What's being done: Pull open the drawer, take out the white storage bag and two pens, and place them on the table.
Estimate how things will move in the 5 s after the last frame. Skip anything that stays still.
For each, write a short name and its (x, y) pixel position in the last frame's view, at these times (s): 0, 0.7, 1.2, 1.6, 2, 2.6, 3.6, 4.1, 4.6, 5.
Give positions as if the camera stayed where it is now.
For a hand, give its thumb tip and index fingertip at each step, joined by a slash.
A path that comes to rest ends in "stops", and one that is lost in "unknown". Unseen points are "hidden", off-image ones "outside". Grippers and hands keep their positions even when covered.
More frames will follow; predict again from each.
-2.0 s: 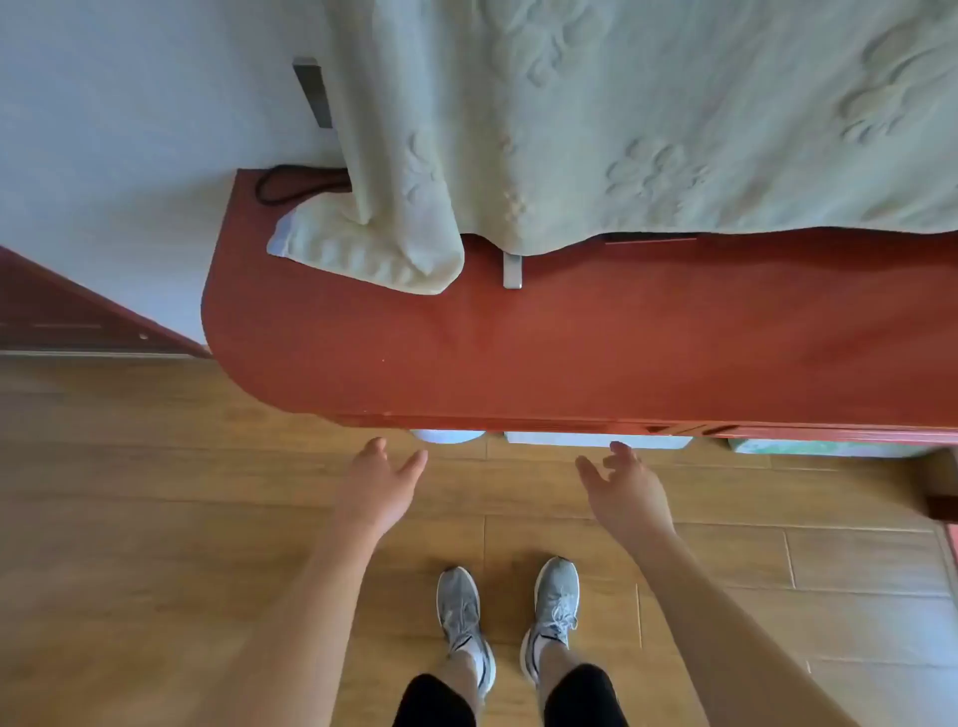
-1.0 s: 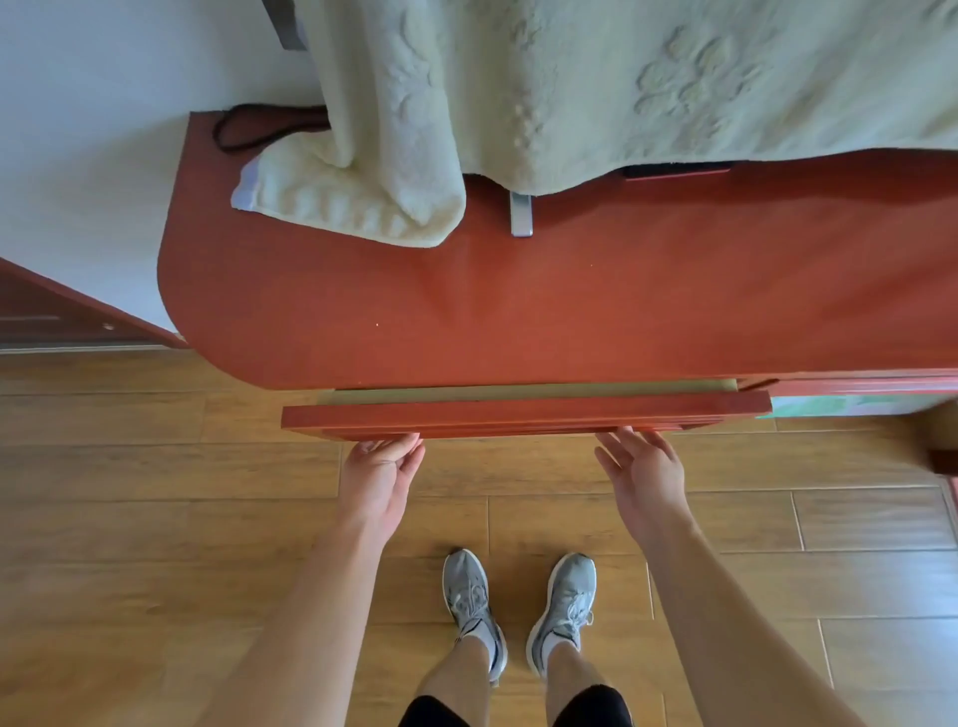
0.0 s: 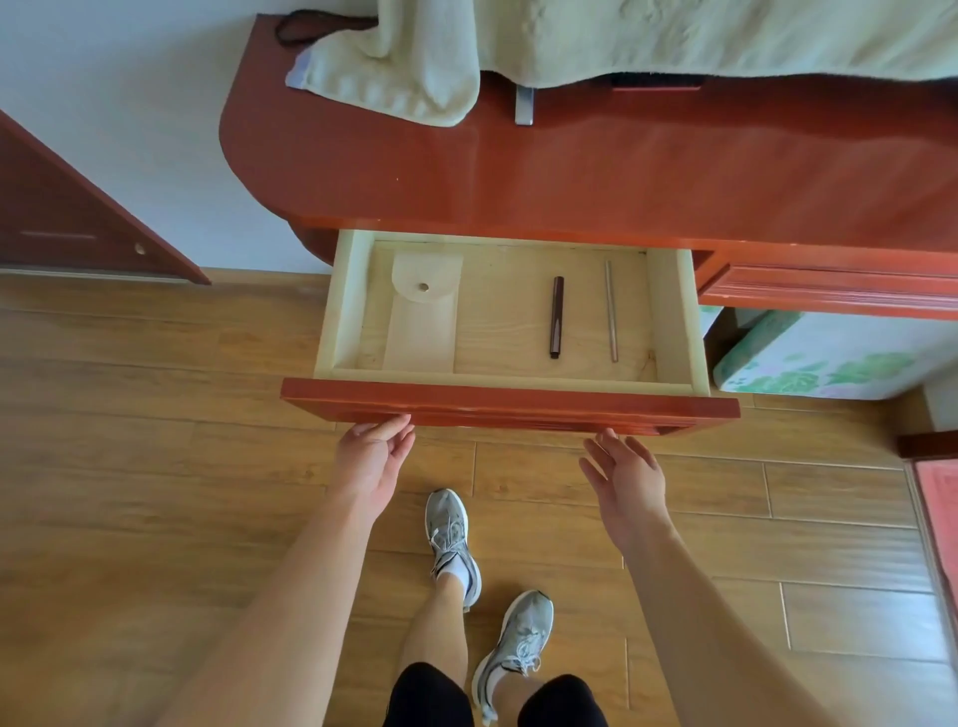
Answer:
white snap-button storage pouch: (422, 312) (422, 312) (422, 312) (422, 312) (436, 315) (434, 317) (449, 284) (471, 171) (477, 156) (477, 151)
left hand: (411, 418)/(406, 416) (389, 422)/(366, 415) (424, 293)/(403, 240) (431, 291)/(423, 258) (427, 320)/(420, 279) (423, 322)/(406, 271) (449, 270)/(435, 242) (468, 165)/(453, 141) (478, 153)/(457, 124) (483, 181)/(449, 114)
right hand: (602, 438)/(619, 437) (617, 432)/(636, 428) (618, 320)/(637, 288) (563, 223)/(573, 185) (555, 220)/(565, 189) (557, 228)/(566, 193) (558, 219)/(567, 185) (558, 228)/(566, 192) stops

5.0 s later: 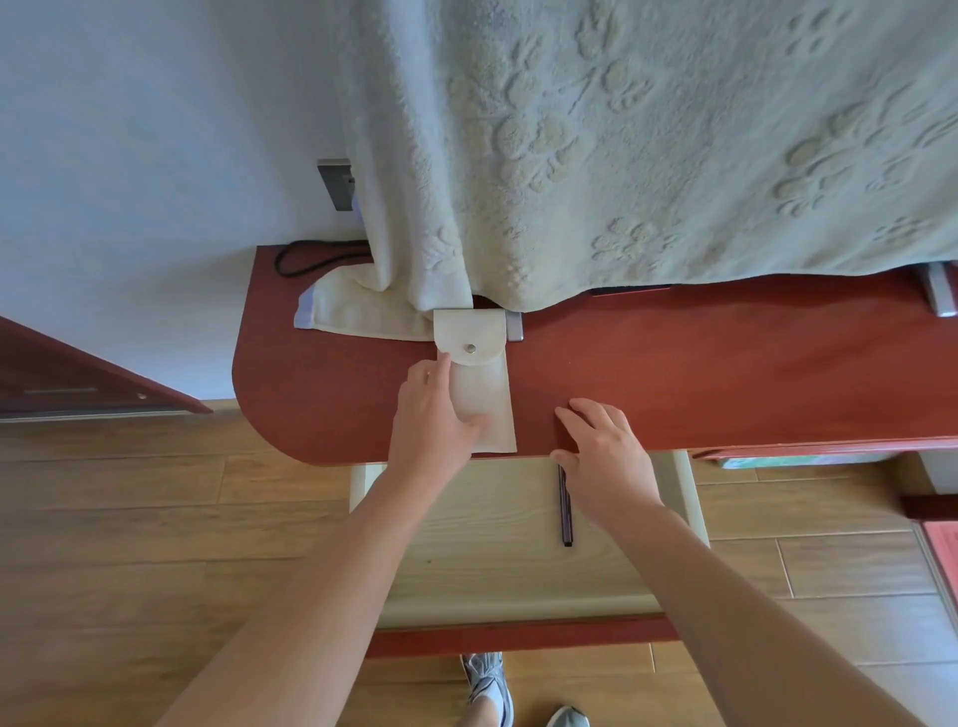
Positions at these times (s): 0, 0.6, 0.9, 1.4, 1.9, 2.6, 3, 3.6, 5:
thick dark pen: (566, 505) (566, 505) (566, 505) (566, 505) (560, 482) (566, 539) (579, 471) (562, 364) (557, 381)
thin white pen: (622, 548) (622, 548) (622, 548) (622, 548) (620, 483) (679, 579) (705, 493) (627, 352) (609, 376)
left hand: (485, 416)/(447, 354) (487, 419)/(450, 365) (539, 498)/(528, 452) (578, 496)/(552, 475) (553, 496)/(558, 481) (555, 568)/(563, 574) (574, 497)/(578, 501) (574, 373)/(554, 348) (567, 388)/(545, 351)
right hand: (560, 449)/(562, 407) (558, 445)/(562, 404) (603, 489)/(600, 467) (605, 498)/(612, 481) (626, 496)/(610, 481) (679, 576)/(676, 583) (699, 506)/(695, 515) (633, 386)/(630, 394) (617, 400)/(620, 384)

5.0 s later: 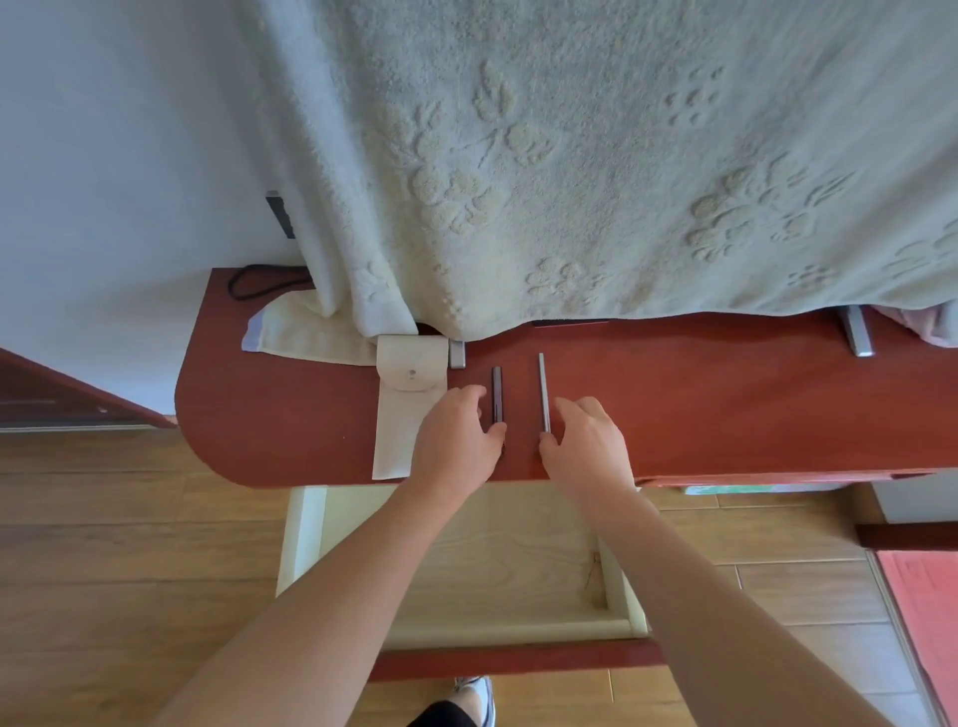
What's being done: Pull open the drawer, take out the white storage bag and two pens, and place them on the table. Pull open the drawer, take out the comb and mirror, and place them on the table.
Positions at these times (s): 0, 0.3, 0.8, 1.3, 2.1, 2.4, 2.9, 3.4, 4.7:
red-fronted wooden drawer: (472, 577) (472, 577) (459, 577) (462, 562) (467, 514) (466, 513) (462, 492) (462, 486) (435, 484)
left hand: (500, 417)/(482, 380) (458, 538)/(447, 495) (411, 696)/(401, 645) (394, 671)/(397, 643) (399, 543)/(351, 459) (393, 538)/(350, 454) (386, 503)/(349, 470) (387, 493)/(348, 473) (709, 537)/(671, 469)
right hand: (549, 429)/(554, 414) (563, 542)/(563, 523) (557, 683)/(552, 646) (563, 654)/(551, 634) (548, 541)/(570, 467) (541, 528)/(569, 452) (551, 495)/(573, 462) (555, 488)/(572, 454) (923, 570)/(901, 524)

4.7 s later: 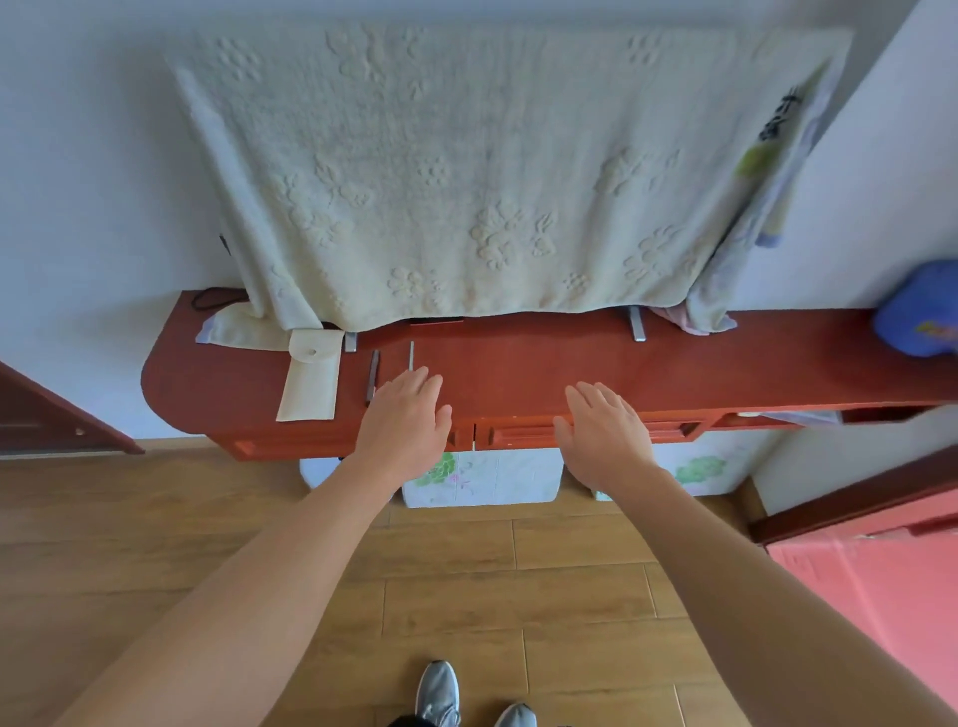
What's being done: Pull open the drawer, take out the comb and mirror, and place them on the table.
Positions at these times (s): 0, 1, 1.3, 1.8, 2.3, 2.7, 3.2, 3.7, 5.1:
red-fronted wooden drawer: (576, 435) (576, 435) (576, 435) (592, 439) (586, 439) (595, 441) (602, 461) (605, 482) (612, 485)
left hand: (445, 401)/(436, 372) (599, 442)/(582, 424) (572, 451)/(543, 441) (547, 443)/(516, 455) (547, 439)/(514, 451) (549, 444)/(519, 455) (557, 501)/(528, 505) (564, 552)/(534, 553) (578, 462)/(564, 453)
right hand: (563, 415)/(570, 401) (720, 436)/(715, 424) (674, 450)/(681, 440) (643, 435)/(650, 448) (642, 432)/(651, 446) (642, 439)/(649, 447) (657, 497)/(657, 497) (673, 543)/(684, 545) (643, 461)/(650, 451)

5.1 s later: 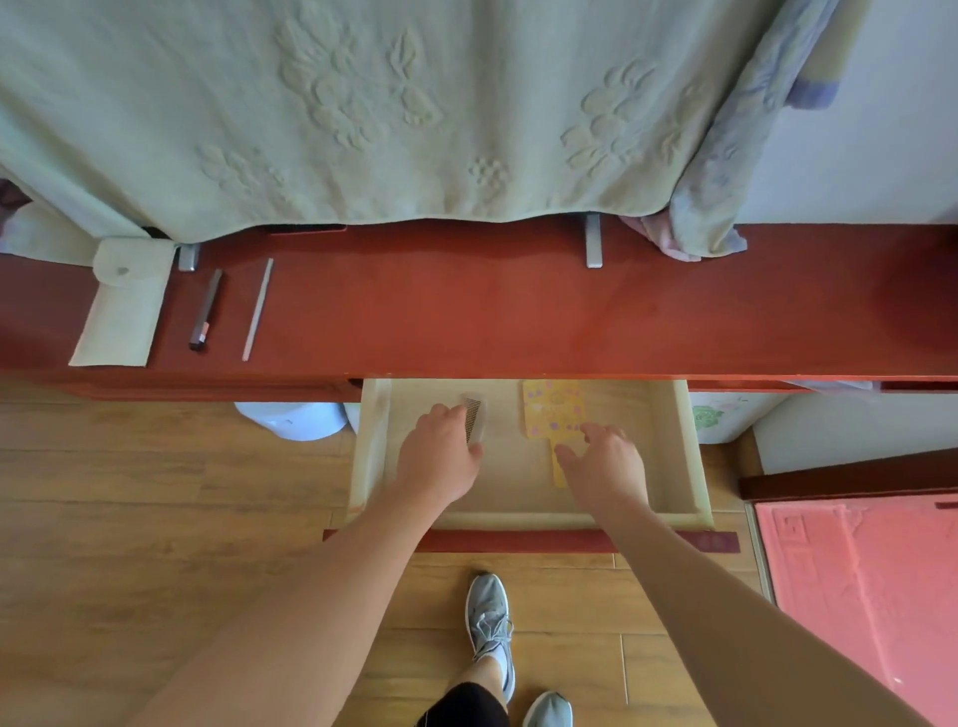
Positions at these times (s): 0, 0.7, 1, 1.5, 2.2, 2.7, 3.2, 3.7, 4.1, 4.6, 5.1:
cream comb: (472, 420) (471, 417) (469, 418) (472, 424) (452, 457) (453, 441) (465, 303) (471, 296) (471, 299) (471, 301) (469, 310)
yellow hand mirror: (554, 418) (551, 409) (552, 411) (551, 411) (552, 435) (578, 406) (551, 284) (541, 277) (543, 279) stops
left hand: (476, 437)/(463, 421) (468, 440)/(465, 410) (468, 444)/(461, 407) (470, 448)/(460, 415) (460, 486)/(437, 439) (461, 473)/(436, 422) (467, 329)/(450, 299) (480, 317)/(458, 298) (490, 316)/(462, 293) (492, 317)/(460, 288) (482, 368)/(456, 316)
right hand: (564, 442)/(583, 425) (555, 454)/(565, 434) (556, 455)/(567, 428) (558, 454)/(562, 418) (573, 495)/(564, 481) (601, 481)/(610, 489) (562, 334)/(563, 335) (551, 327)/(553, 327) (549, 328)/(551, 329) (546, 328)/(550, 331) (556, 364)/(579, 320)

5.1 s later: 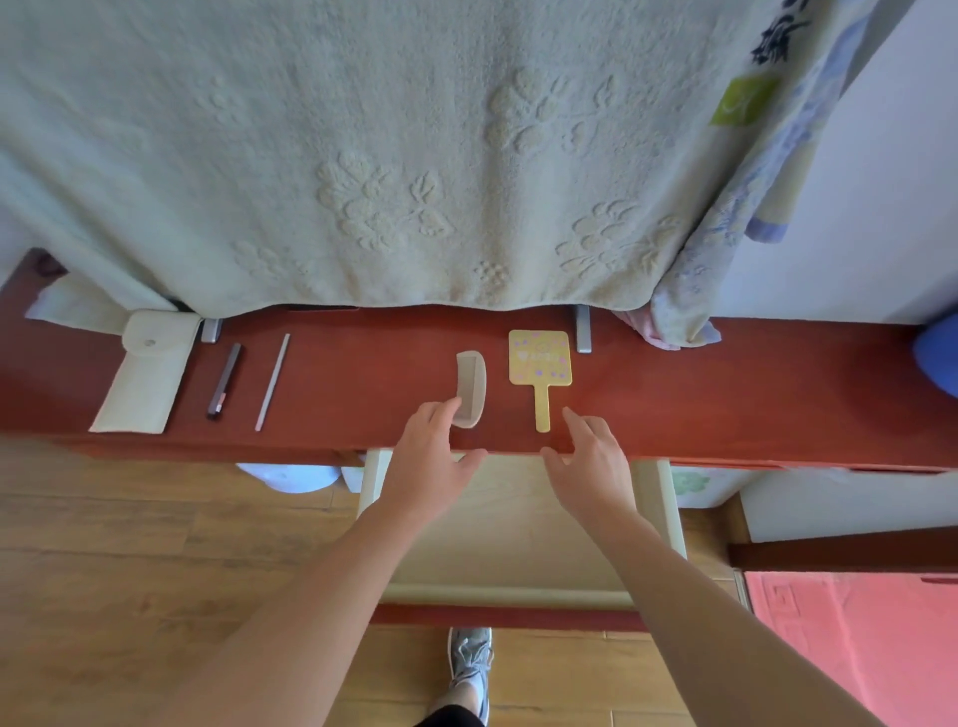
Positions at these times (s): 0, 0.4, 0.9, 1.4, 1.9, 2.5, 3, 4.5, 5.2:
red-fronted wooden drawer: (515, 540) (515, 540) (517, 538) (517, 509) (517, 497) (517, 479) (513, 465) (532, 479) (532, 479)
left hand: (480, 448)/(458, 398) (450, 600)/(431, 531) (434, 634)/(429, 600) (438, 563)/(435, 538) (445, 522)/(420, 442) (441, 490)/(415, 436) (442, 455)/(417, 437) (449, 500)/(418, 441) outside/(420, 619)
right hand: (548, 446)/(570, 404) (580, 582)/(587, 530) (609, 630)/(602, 606) (604, 559)/(597, 547) (594, 521)/(608, 453) (590, 487)/(607, 434) (595, 461)/(607, 440) (622, 509)/(637, 461) outside/(835, 698)

